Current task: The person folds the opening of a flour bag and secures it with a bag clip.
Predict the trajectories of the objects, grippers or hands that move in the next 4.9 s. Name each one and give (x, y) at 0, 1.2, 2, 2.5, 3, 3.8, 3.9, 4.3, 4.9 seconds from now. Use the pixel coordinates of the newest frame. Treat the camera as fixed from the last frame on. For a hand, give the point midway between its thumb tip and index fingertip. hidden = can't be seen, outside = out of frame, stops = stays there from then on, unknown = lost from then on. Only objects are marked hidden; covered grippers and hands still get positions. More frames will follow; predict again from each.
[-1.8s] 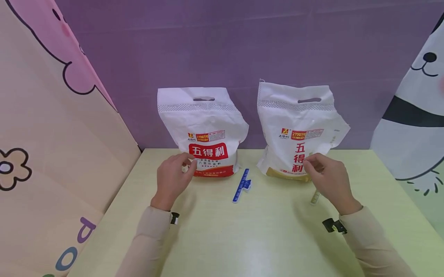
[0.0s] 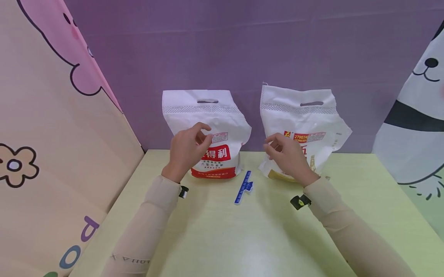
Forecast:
left hand: (206, 133) (215, 115) (217, 101) (219, 97) stops
right hand: (257, 145) (246, 133) (242, 127) (238, 129) (237, 129) (237, 130) (236, 130) (237, 128) (239, 126)

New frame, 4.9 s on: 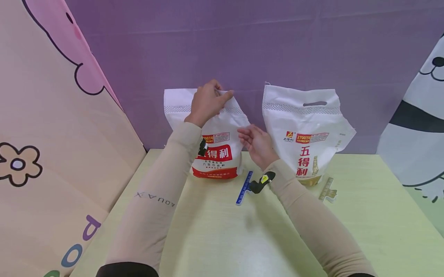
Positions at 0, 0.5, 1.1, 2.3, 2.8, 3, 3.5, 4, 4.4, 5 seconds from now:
left hand: (222, 96) (222, 94) (221, 95) (216, 96) (215, 99) (214, 101) (213, 102) stops
right hand: (241, 126) (244, 126) (242, 127) (241, 129) (240, 129) (240, 130) (239, 130) (238, 131) stops

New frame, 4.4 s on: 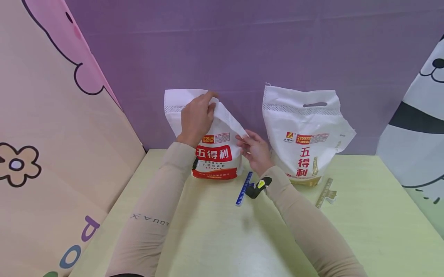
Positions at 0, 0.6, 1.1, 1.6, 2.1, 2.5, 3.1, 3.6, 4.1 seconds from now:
left hand: (212, 102) (213, 105) (217, 107) (221, 110) (219, 113) (217, 112) stops

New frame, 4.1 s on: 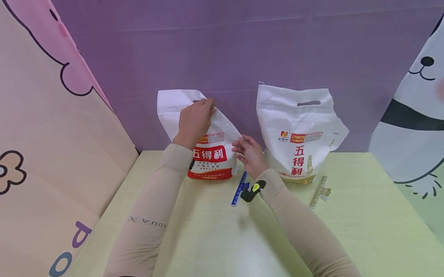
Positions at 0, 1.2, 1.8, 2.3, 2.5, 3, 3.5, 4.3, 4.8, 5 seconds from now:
right hand: (233, 137) (240, 153) (243, 171) (241, 181) (241, 183) (239, 188) (239, 188) (238, 188) (240, 184) (242, 182)

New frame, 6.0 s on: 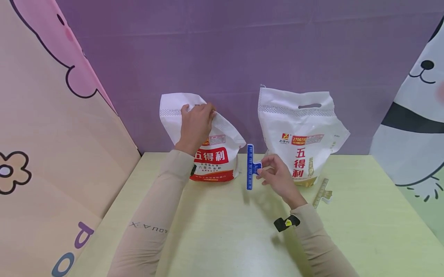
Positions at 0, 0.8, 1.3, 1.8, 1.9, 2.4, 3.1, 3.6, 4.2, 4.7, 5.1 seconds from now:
blue bag clip: (251, 167) (250, 159) (246, 145) (244, 133) (244, 130) (243, 122) (243, 120) (241, 120) (238, 122) (235, 123) (233, 124)
right hand: (253, 165) (250, 157) (248, 143) (246, 131) (245, 129) (246, 121) (245, 117) (244, 116) (242, 118) (240, 119) (236, 120)

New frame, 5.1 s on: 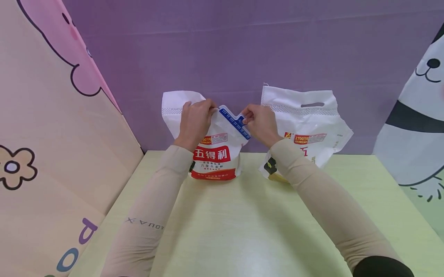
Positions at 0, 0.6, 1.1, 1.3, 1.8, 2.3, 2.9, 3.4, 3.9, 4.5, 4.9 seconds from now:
right hand: (239, 119) (237, 119) (235, 120) (235, 120) (234, 121) (234, 122) (234, 122) (233, 122) stops

